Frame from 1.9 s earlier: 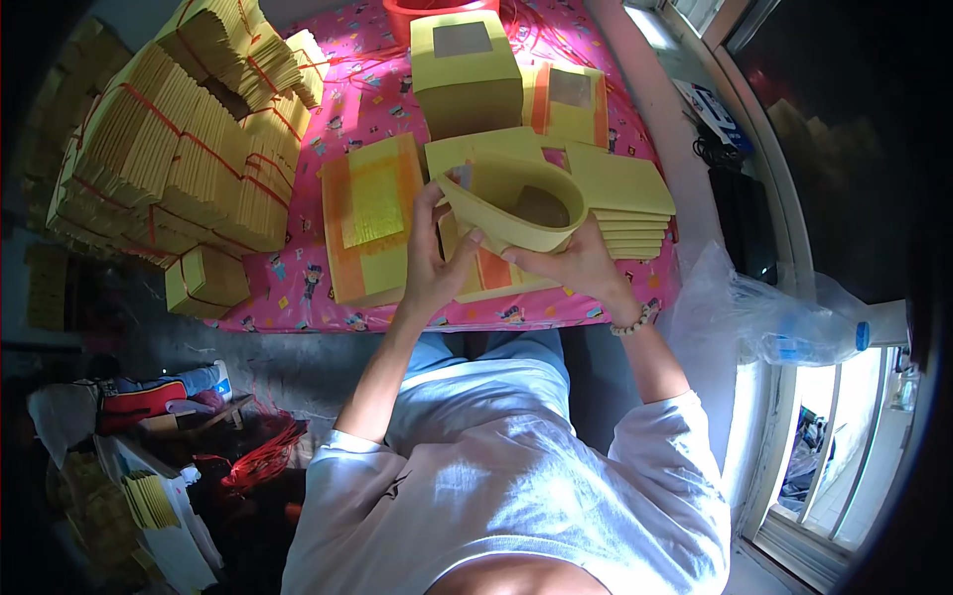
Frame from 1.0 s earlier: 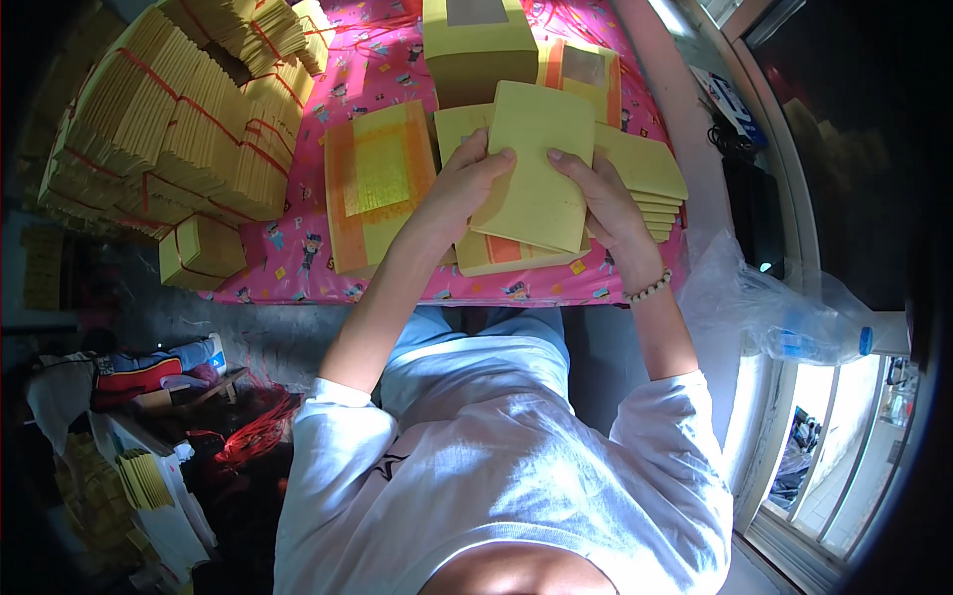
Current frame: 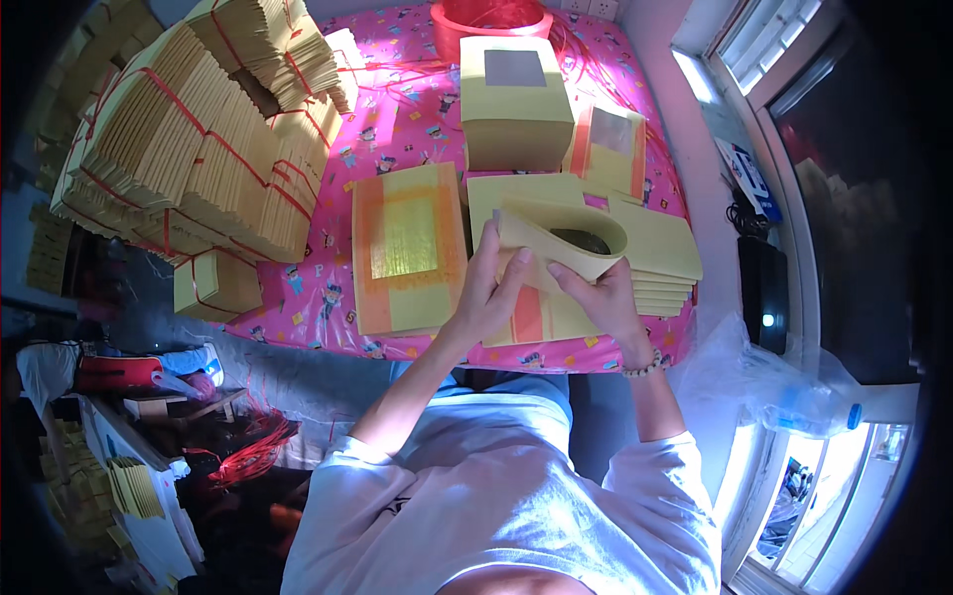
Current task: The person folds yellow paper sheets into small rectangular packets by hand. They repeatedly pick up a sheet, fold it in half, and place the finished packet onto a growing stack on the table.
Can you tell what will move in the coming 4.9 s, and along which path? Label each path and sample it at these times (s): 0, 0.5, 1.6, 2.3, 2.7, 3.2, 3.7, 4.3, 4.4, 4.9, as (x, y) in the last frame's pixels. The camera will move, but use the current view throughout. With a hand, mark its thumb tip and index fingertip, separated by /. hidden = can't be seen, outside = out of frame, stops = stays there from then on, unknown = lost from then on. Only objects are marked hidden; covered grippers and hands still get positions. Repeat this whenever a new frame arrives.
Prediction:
yellow paper sheet with silver foil: (560, 245) (562, 237) (558, 296) (564, 270) (566, 262) (574, 247) (630, 270) (661, 241) (656, 247) (652, 257)
left hand: (526, 248)/(516, 209) (528, 244)/(522, 214) (529, 273)/(533, 237) (538, 245)/(541, 218) (537, 236)/(539, 211) (537, 222)/(537, 198) (607, 245)/(607, 225) (632, 221)/(618, 191) (626, 227)/(617, 196) (625, 234)/(618, 209)
right hand: (554, 269)/(555, 236) (553, 264)/(555, 235) (612, 234)/(598, 230) (576, 271)/(568, 277) (574, 283)/(564, 287) (580, 297)/(573, 295) (657, 261)/(657, 236) (674, 251)/(687, 251) (671, 256)/(683, 255) (667, 269)/(677, 265)

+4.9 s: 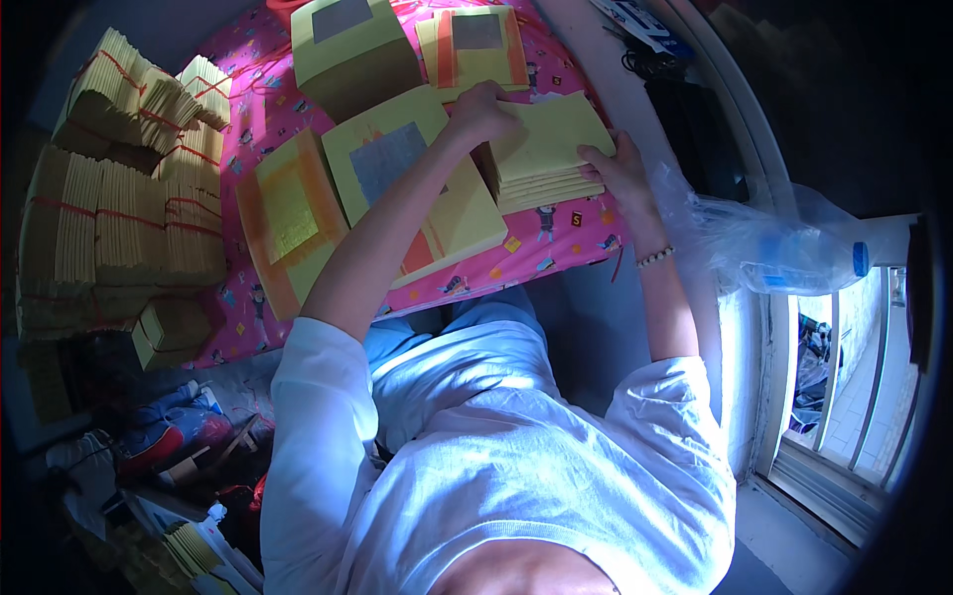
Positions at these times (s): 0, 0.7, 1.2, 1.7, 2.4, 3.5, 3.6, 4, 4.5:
yellow paper sheet with silver foil: (548, 135) (539, 140) (531, 139) (532, 141) (501, 120) stops
left hand: (517, 125)/(504, 102) (510, 129)/(502, 102) (506, 124)/(499, 103) (506, 133)/(500, 104) (426, 179)/(431, 159) (408, 266)/(400, 260) (408, 265)/(401, 260) (409, 263)/(400, 258) (386, 234)/(386, 210)
right hand: (578, 144)/(593, 138) (557, 142)/(569, 114) (547, 146)/(556, 123) (544, 156)/(554, 127) (554, 124)/(558, 111) (474, 238)/(473, 226) (474, 237)/(473, 227) (471, 236)/(474, 224) (443, 195)/(456, 129)

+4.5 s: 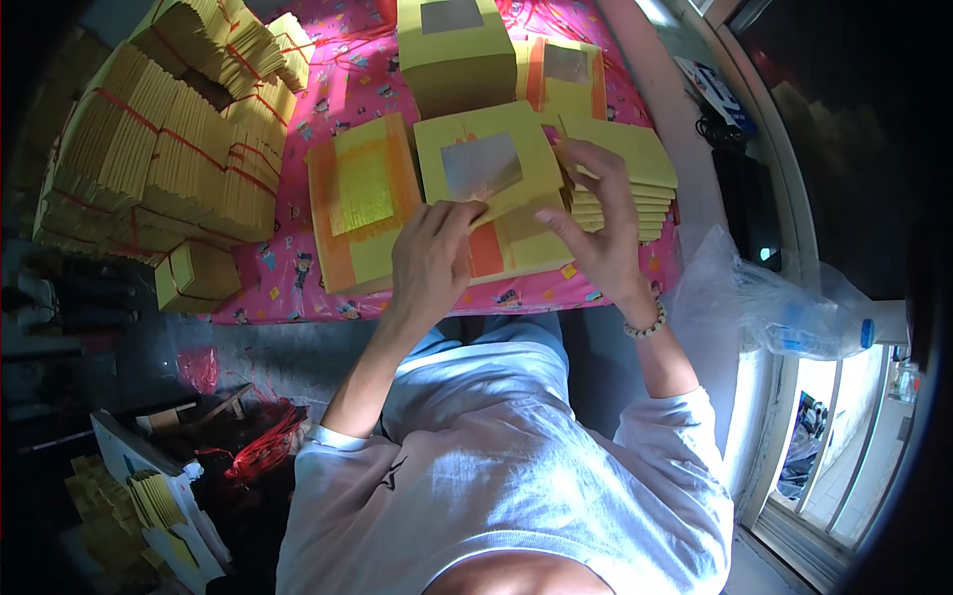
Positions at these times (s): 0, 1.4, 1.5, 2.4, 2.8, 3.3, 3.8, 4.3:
yellow paper sheet with silver foil: (484, 165) (533, 168) (534, 169) (548, 168) (548, 164) (544, 170) (546, 163) (544, 171)
left hand: (468, 233)/(475, 211) (505, 158)/(511, 141) (507, 157)/(515, 145) (523, 154)/(528, 147) (521, 153)/(517, 146) (524, 156)/(525, 153) (523, 154)/(523, 144) (512, 168)/(509, 138)
right hand: (541, 210)/(567, 154) (544, 152)/(538, 137) (550, 149)/(541, 138) (569, 146)/(553, 140) (570, 143)/(559, 132) (568, 145)/(552, 140) (569, 148)/(554, 136) (559, 161)/(562, 136)

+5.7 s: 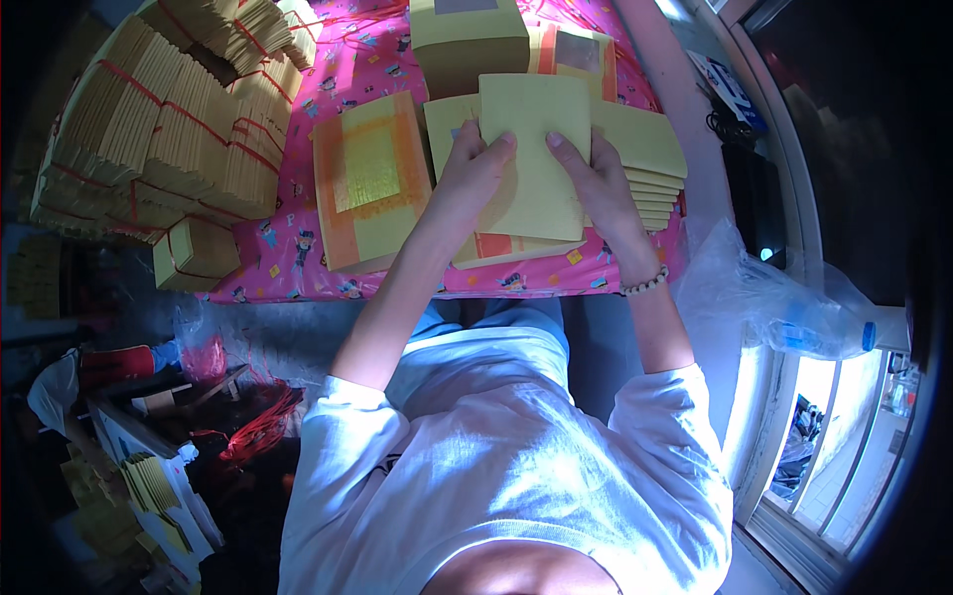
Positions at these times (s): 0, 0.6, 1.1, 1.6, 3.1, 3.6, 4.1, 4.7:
yellow paper sheet with silver foil: (533, 156) (539, 165) (523, 177) (520, 180) (527, 233) (632, 113) (626, 151) (628, 159)
left hand: (516, 133)/(514, 126) (513, 154)/(500, 121) (496, 160)/(492, 138) (492, 163)/(489, 143) (502, 206)/(505, 175) (580, 82)/(562, 66) (580, 125)/(573, 99) (580, 146)/(578, 121)
right hand: (552, 136)/(544, 124) (575, 141)/(552, 132) (566, 156)/(549, 147) (548, 206)/(540, 200) (586, 195)/(583, 197) (686, 135)/(683, 134) (666, 168)/(671, 163) (663, 178)/(678, 169)

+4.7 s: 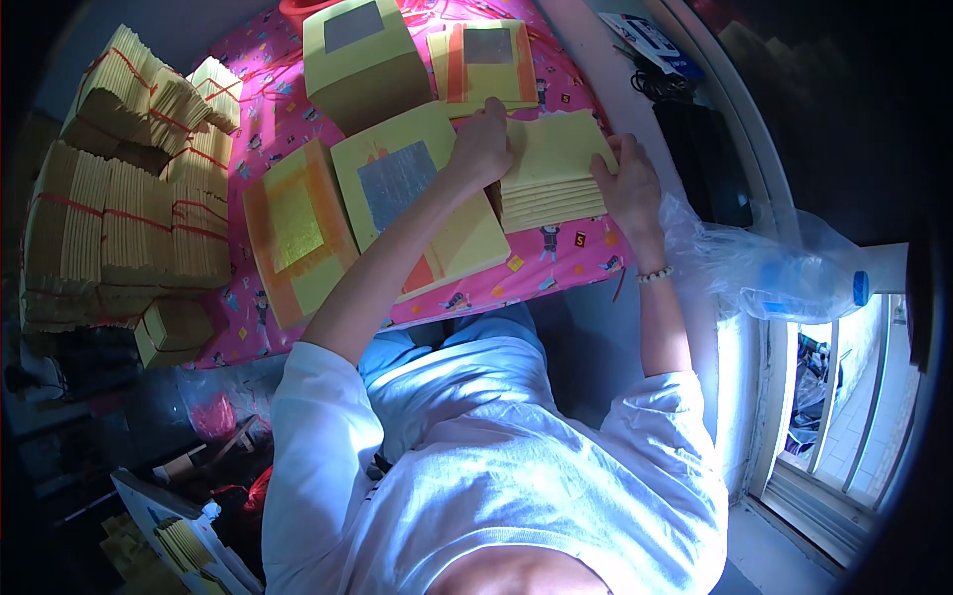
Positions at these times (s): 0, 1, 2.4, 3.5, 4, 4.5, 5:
yellow paper sheet with silver foil: (554, 147) (541, 144) (544, 122) stops
yellow paper sheet with gold foil: (295, 231) (295, 231) (295, 231) (297, 236) (286, 237) (272, 229) (284, 228)
left hand: (502, 145)/(495, 120) (470, 141)/(480, 105) (305, 329)/(281, 305) (296, 311)/(295, 305) (310, 311)/(292, 296) (252, 289)/(248, 268) (284, 270)/(261, 245)
right hand: (597, 157)/(613, 143) (556, 152)/(563, 131) (355, 290)/(344, 268) (345, 278)/(344, 274) (327, 281)/(330, 270) (300, 237)/(318, 148) (296, 284)/(273, 216)

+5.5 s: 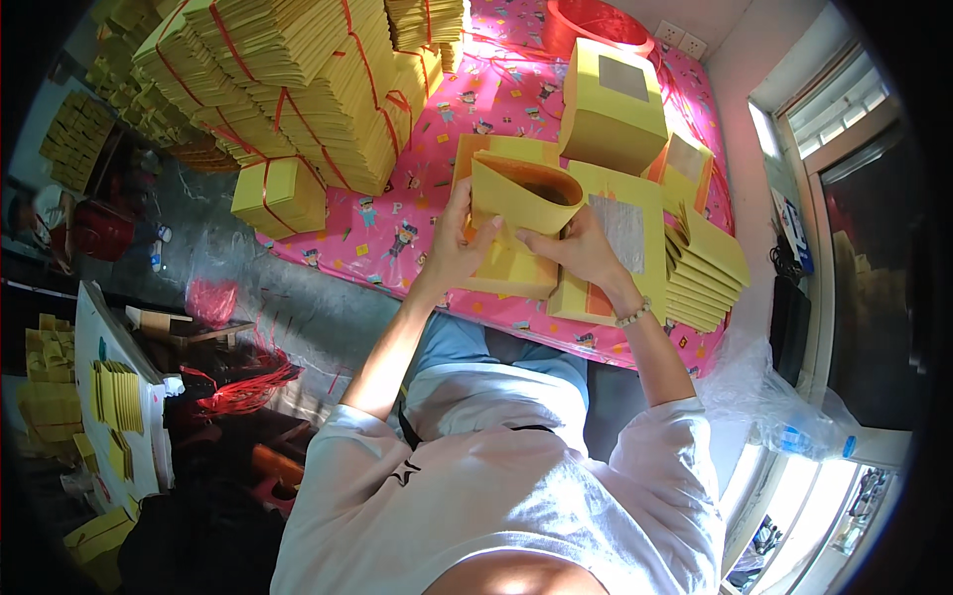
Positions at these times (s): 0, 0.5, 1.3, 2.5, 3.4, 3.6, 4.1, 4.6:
yellow paper sheet with gold foil: (523, 199) (527, 208) (535, 212) (534, 235) (509, 245) (497, 242) (462, 229) (455, 264)
left hand: (499, 218)/(492, 180) (515, 208)/(511, 173) (522, 211)/(521, 179) (518, 222)/(512, 183) (492, 233)/(485, 201) (477, 232)/(470, 205) (439, 231)/(425, 203) (430, 259)/(417, 229)
right hand: (524, 234)/(528, 190) (541, 203)/(542, 178) (547, 215)/(549, 180) (568, 202)/(556, 194) (537, 250)/(531, 244) (528, 258)/(527, 257) (514, 264)/(525, 271) (495, 216)/(496, 224)

